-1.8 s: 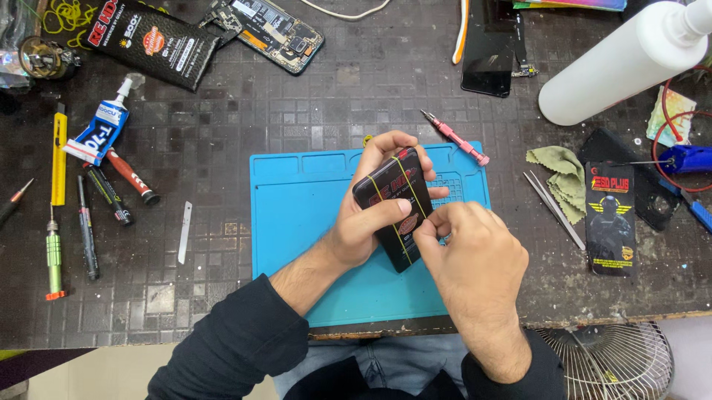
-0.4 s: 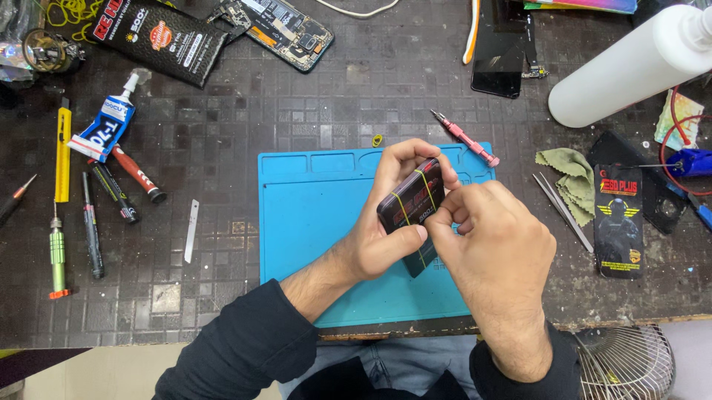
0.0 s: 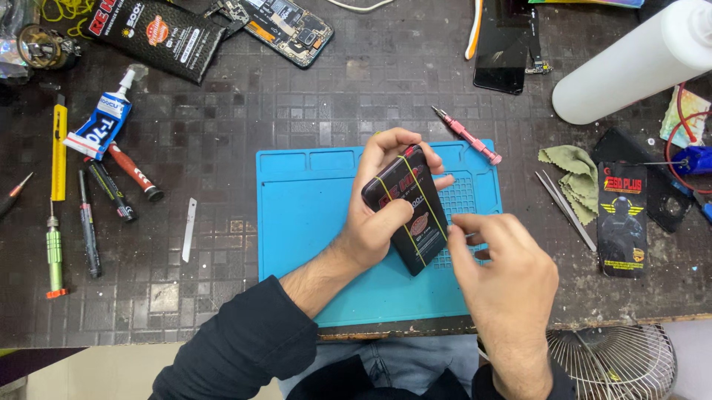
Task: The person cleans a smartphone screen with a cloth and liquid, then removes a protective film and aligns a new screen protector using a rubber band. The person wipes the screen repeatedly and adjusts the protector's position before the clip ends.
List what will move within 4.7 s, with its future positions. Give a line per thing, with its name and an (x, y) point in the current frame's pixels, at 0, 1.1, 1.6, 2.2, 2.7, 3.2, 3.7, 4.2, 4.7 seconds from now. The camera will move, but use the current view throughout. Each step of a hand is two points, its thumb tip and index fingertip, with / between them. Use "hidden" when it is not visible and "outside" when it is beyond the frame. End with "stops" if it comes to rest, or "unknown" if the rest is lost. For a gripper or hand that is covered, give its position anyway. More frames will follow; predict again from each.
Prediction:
black smartphone: (408, 208) (408, 212) (395, 211) (397, 196) (397, 194) (398, 196) (400, 197) (444, 217) (463, 224)
printed clear protective film: (412, 210) (411, 213) (395, 211) (397, 196) (397, 194) (398, 196) (400, 197) (444, 217) (463, 224)
yellow rubber band: (403, 226) (402, 225) (386, 220) (392, 212) (392, 212) (387, 219) (388, 207) (389, 194) (390, 182)
yellow rubber band: (425, 200) (423, 202) (413, 200) (407, 185) (407, 180) (407, 180) (411, 184) (458, 210) (478, 211)
left hand: (403, 209)/(416, 139) (420, 209)/(416, 145) (378, 167)/(394, 129) (352, 163)/(369, 114) (351, 168)/(356, 121) (355, 174)/(357, 125) (361, 170)/(369, 122) (400, 149)/(414, 156) (395, 148)/(407, 137)
right hand: (452, 229)/(458, 219) (446, 225)/(455, 225) (439, 270)/(439, 215) (420, 273)/(460, 244) (425, 262)/(452, 251) (431, 261)/(447, 264) (427, 259)/(467, 236) (470, 246)/(490, 224) (508, 245)/(509, 225)

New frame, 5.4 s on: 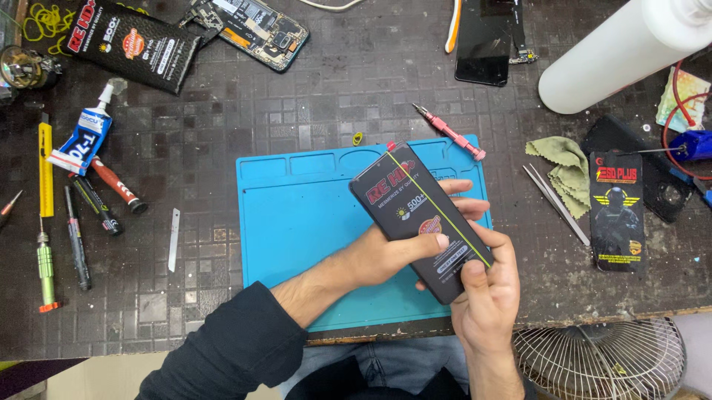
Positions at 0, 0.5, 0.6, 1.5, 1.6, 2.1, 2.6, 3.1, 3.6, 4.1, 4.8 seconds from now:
black smartphone: (422, 220) (409, 210) (410, 209) (417, 209) (424, 213) (396, 201) (386, 197) (392, 202) (391, 198) (397, 198) (391, 221)
printed clear protective film: (422, 220) (411, 211) (412, 212) (421, 213) (426, 217) (396, 199) (386, 197) (392, 202) (391, 198) (397, 196) (392, 223)
yellow rubber band: (438, 208) (423, 197) (426, 197) (434, 204) (441, 207) (418, 192) (404, 188) (409, 195) (410, 193) (416, 166) hidden
left hand: (438, 242)/(461, 188) (425, 232)/(448, 188) (425, 234)/(451, 187) (424, 241)/(456, 186) (425, 246)/(462, 197) (400, 207)/(447, 175) (381, 185)/(422, 167) (386, 187)/(428, 174) (385, 186)/(432, 173) (401, 201)/(438, 178) (397, 214)/(435, 215)
right hand: (478, 256)/(474, 230) (440, 233)/(450, 222) (437, 233)/(446, 221) (452, 220)/(458, 207) (454, 223)/(465, 200) (474, 217)/(491, 192) (442, 253)/(451, 233) (443, 251)/(453, 242) (448, 250)/(452, 241) (466, 223)/(470, 199) (440, 152)/(417, 149)

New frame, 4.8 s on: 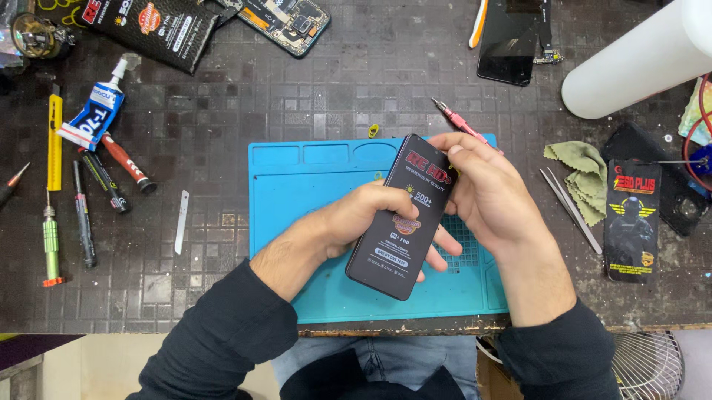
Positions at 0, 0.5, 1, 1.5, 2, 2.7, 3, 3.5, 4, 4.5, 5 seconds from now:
black smartphone: (402, 217) (401, 210) (401, 202) (407, 211) (414, 220) (411, 220) (413, 218) (410, 216) (405, 207) (392, 189) (380, 175)
printed clear protective film: (403, 219) (403, 215) (402, 198) (408, 207) (416, 214) (412, 214) (415, 212) (412, 206) (410, 209) (405, 198) (423, 271)
yellow rubber band: hidden hidden (444, 146) (450, 154) (496, 148) (497, 179) (495, 191) (484, 207) (487, 219) (488, 206) (505, 306)
left hand: (409, 210)/(447, 212) (407, 211)/(449, 205) (411, 210)/(448, 177) (412, 219)/(457, 194) (418, 226)/(463, 211) (422, 221)/(458, 209) (420, 220)/(454, 201) (414, 218)/(448, 206) (418, 200)/(450, 185) (376, 168)/(442, 156) (377, 158)/(422, 136)
right hand: (456, 148)/(432, 144) (459, 141)/(441, 142) (454, 156)/(460, 156) (465, 160)/(472, 164) (519, 148)/(532, 137) (457, 173)/(464, 164) (454, 184)/(461, 175) (448, 206)/(452, 198) (455, 219)/(460, 214) (453, 206)/(456, 198) (480, 315)/(487, 309)

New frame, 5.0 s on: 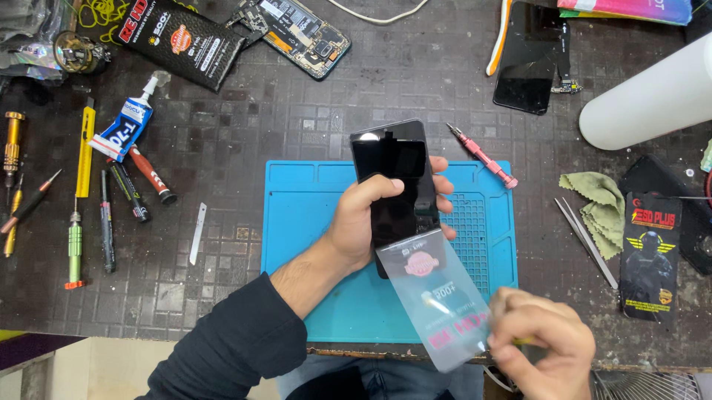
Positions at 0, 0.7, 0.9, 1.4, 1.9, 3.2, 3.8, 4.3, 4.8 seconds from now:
black smartphone: (398, 200) (388, 193) (394, 200) (431, 246) (428, 239) (429, 221) (466, 338) (429, 370) outside
printed clear protective film: (437, 298) (575, 287) (572, 231) stops
yellow rubber band: (521, 340) (653, 247) (668, 215) (568, 211) (478, 207) (439, 210) (488, 352) outside outside
left hand: (397, 184)/(442, 164) (386, 175)/(432, 150) (394, 184)/(443, 151) (428, 235)/(478, 226) (428, 229)/(478, 212) (415, 218)/(456, 180) outside/(500, 363) (449, 399)/outside outside/(457, 373)
right hand: (495, 347)/(502, 342) (619, 223)/(621, 219) (641, 201)/(667, 182) (489, 195)/(476, 182) (499, 189)/(492, 179) (476, 278)/(466, 268) (472, 356)/(468, 335) outside outside/(627, 306)

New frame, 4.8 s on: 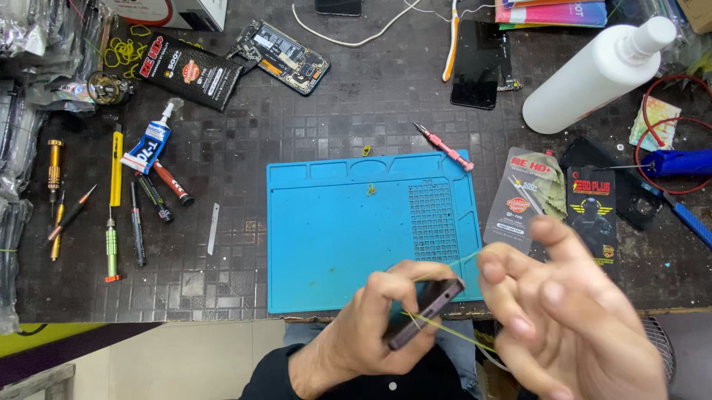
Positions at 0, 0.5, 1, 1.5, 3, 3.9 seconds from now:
black smartphone: (423, 314) (409, 294) (424, 286) (422, 299) (348, 255) (373, 266)
yellow rubber band: (456, 328) (396, 303) (417, 293) (409, 305) (337, 264) (359, 266)
yellow rubber band: (366, 150) (366, 150) (366, 150) (366, 150) (369, 157) (392, 222)
left hand: (442, 321)/(413, 293) (370, 250)/(407, 235) (394, 241)/(417, 228) (358, 217)/(380, 233) (304, 224)/(355, 208) (320, 217)/(386, 222)
right hand: (553, 291)/(532, 232) (496, 333)/(461, 307) (476, 309)/(443, 286) (469, 318)/(437, 298) (373, 156)/(374, 152) (404, 222)/(404, 226)

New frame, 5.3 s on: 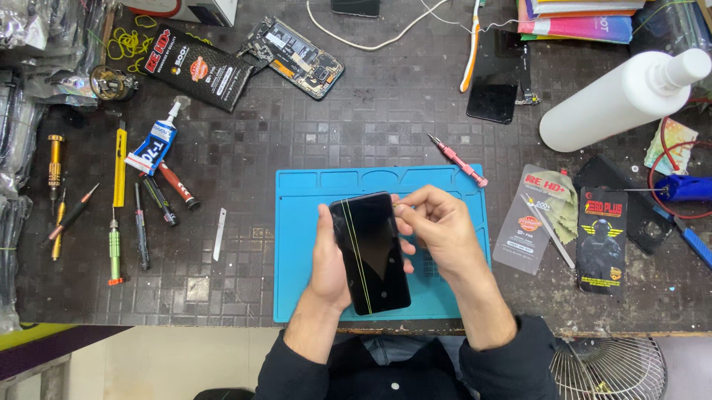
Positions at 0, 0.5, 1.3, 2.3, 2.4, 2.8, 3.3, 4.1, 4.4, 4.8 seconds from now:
black smartphone: (372, 252) (378, 253) (387, 268) (395, 275) (401, 273) (374, 250) (450, 297) (439, 315) (439, 283) (449, 290)
yellow rubber band: (358, 256) (367, 256) (372, 269) (384, 276) (389, 273) (361, 265) (452, 315) (455, 300) (462, 263) hidden
yellow rubber band: (398, 207) (405, 214) hidden (454, 213) (435, 218) (386, 252) (454, 303) (517, 368) (512, 329) (533, 310)
left hand: (319, 203)/(395, 198) (331, 206)/(402, 210) (338, 214)/(420, 222) (360, 224)/(424, 236) (366, 221)/(425, 233) (296, 234)/(353, 193) (366, 238)/(401, 292) (438, 333)/(462, 286) (443, 302)/(457, 269) (457, 319)/(487, 296)
right hand: (402, 210)/(401, 214) (414, 207)/(413, 210) (418, 221)/(414, 228) (506, 200)/(478, 186) (451, 232)/(431, 220) (443, 296)/(436, 293) (511, 278)/(507, 276) outside (695, 398)/(637, 291) (617, 350)/(580, 247)

